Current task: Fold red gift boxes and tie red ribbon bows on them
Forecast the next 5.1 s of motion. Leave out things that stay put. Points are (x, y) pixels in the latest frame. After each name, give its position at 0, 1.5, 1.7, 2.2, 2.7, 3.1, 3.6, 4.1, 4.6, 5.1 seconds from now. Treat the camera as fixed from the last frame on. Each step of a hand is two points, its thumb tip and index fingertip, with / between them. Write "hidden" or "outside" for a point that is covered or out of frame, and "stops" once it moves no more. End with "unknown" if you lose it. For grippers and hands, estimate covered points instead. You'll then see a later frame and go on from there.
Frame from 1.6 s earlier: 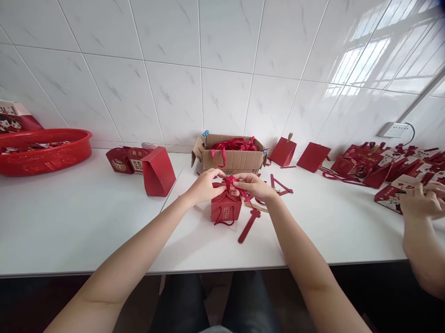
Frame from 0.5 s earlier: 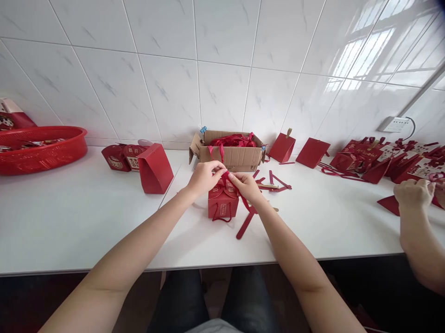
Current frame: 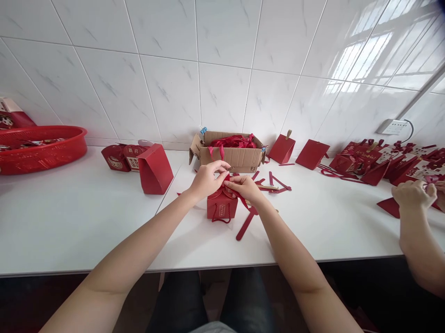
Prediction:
red printed gift box with cord handles: (222, 204) (220, 207) (221, 208) (219, 209) (220, 210) (219, 210) (215, 207) stops
red satin ribbon: (225, 179) (219, 183) (219, 186) (223, 183) (222, 182) (219, 188) stops
left hand: (228, 172)/(230, 168) (218, 168)/(211, 177) (221, 182)/(219, 175) (227, 167)/(229, 147) (223, 183)/(218, 185) (221, 190)/(217, 186) (220, 189)/(216, 183) (219, 185)/(215, 178) (218, 188)/(216, 174) (218, 191)/(217, 191)
right hand: (225, 182)/(226, 191) (220, 185)/(219, 194) (221, 184)/(221, 194) (220, 186)/(222, 197) (221, 185)/(224, 181) (220, 186)/(222, 187) (220, 188)/(218, 188) (220, 188)/(218, 190) stops

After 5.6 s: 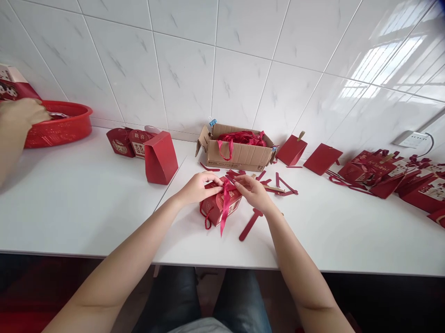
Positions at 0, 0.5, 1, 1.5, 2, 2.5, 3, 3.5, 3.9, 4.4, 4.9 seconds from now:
red satin ribbon: (227, 186) (229, 190) (231, 191) (229, 193) (225, 195) (224, 195) (227, 192) (224, 191) (223, 192) (225, 198) (227, 199)
left hand: (224, 188)/(223, 189) (224, 194)/(224, 194) (227, 194)/(225, 195) (225, 192)/(226, 193) (223, 189)/(223, 191) (222, 186)/(223, 188) (224, 189)/(225, 190) (222, 187)/(224, 189) (221, 188)/(223, 189) (218, 199)/(220, 196) (222, 199)/(219, 200)
right hand: (235, 184)/(233, 182) (242, 201)/(238, 194) (248, 193)/(245, 195) (238, 191)/(226, 191) (245, 194)/(224, 194) (241, 196)/(223, 201) (235, 195)/(227, 193) (240, 196)/(225, 191) (240, 197)/(226, 191) (237, 196)/(232, 184) (236, 198)/(241, 198)

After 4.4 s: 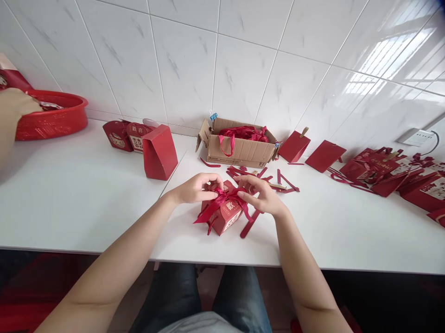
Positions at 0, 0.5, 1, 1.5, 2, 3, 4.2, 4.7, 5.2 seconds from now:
red satin ribbon: (226, 195) (228, 196) (231, 195) (228, 191) (223, 197) (224, 195) (225, 195) (220, 197) (218, 200)
left hand: (219, 196)/(221, 193) (223, 196)/(220, 197) (230, 194)/(226, 200) (228, 187)/(220, 195) stops
right hand: (238, 193)/(234, 181) (238, 196)/(242, 195) (240, 186)/(241, 192) (238, 192)/(230, 188) (235, 198)/(223, 199) (238, 201)/(243, 201) (237, 194)/(236, 187) (230, 200)/(222, 196) (228, 204)/(222, 204)

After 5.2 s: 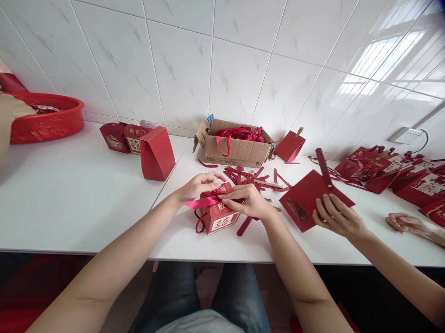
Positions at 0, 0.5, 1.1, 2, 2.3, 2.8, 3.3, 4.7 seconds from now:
left hand: (223, 185)/(214, 193) (221, 184)/(209, 192) (219, 184)/(206, 192) (216, 183)/(205, 190) (215, 183)/(205, 190) (219, 181)/(208, 189) (220, 180)/(213, 187) (216, 180)/(206, 188)
right hand: (225, 202)/(219, 203) (224, 202)/(217, 202) (224, 200)/(223, 209) (223, 198)/(222, 207) (222, 196)/(223, 207) (223, 200)/(214, 192) (220, 205)/(212, 202) (228, 185)/(221, 182)

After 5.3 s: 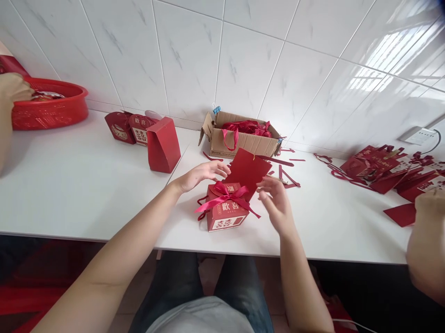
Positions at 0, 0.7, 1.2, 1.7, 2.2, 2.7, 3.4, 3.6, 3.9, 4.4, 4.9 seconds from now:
red printed gift box with cord handles: (227, 208) (243, 212) (289, 219) (336, 188) stops
red satin ribbon: (228, 197) (246, 200) (297, 208) (346, 181) (342, 178) stops
plain red gift box with strap: (248, 172) (248, 172) (248, 172) (248, 172) (248, 172) (252, 187) (250, 196) (249, 196) (247, 197) (247, 196) (256, 198)
left hand: (218, 178)/(230, 173) (227, 230)/(246, 202) (238, 238)/(254, 200) (240, 235)/(251, 209) (235, 174)/(230, 176) (247, 167)/(251, 158) (243, 176)/(247, 175) (243, 175)/(247, 174) (243, 174)/(244, 175) (245, 175)/(243, 175) (266, 176)/(245, 193)
right hand: (259, 193)/(260, 180) (237, 233)/(298, 226) (285, 236)/(332, 226) (325, 194)/(357, 191) (278, 167)/(294, 146) (261, 175)/(256, 165) (254, 185)/(249, 174) (256, 184)/(250, 174) (252, 186)/(248, 174) (250, 187)/(246, 175) (250, 189)/(247, 169)

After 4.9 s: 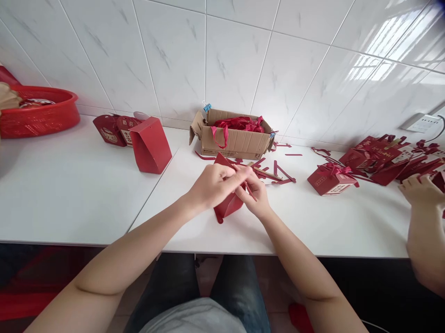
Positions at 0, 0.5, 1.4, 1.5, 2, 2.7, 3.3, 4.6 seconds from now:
plain red gift box with strap: (229, 196) (228, 194) (225, 192) (224, 191) (225, 193) (224, 192) (223, 193) (215, 199)
left hand: (247, 172)/(227, 191) (235, 191)/(228, 196) (227, 165)/(227, 162) (226, 165)/(228, 161) (227, 168)/(230, 165) (222, 168)/(224, 168) (222, 167)/(222, 166) (223, 174)/(227, 171)
right hand: (234, 187)/(231, 167) (236, 184)/(232, 165) (236, 183)/(231, 167) (236, 183)/(231, 167) (234, 174)/(232, 168) (237, 173)/(232, 177) (232, 174)/(231, 169) (233, 177)/(235, 178)

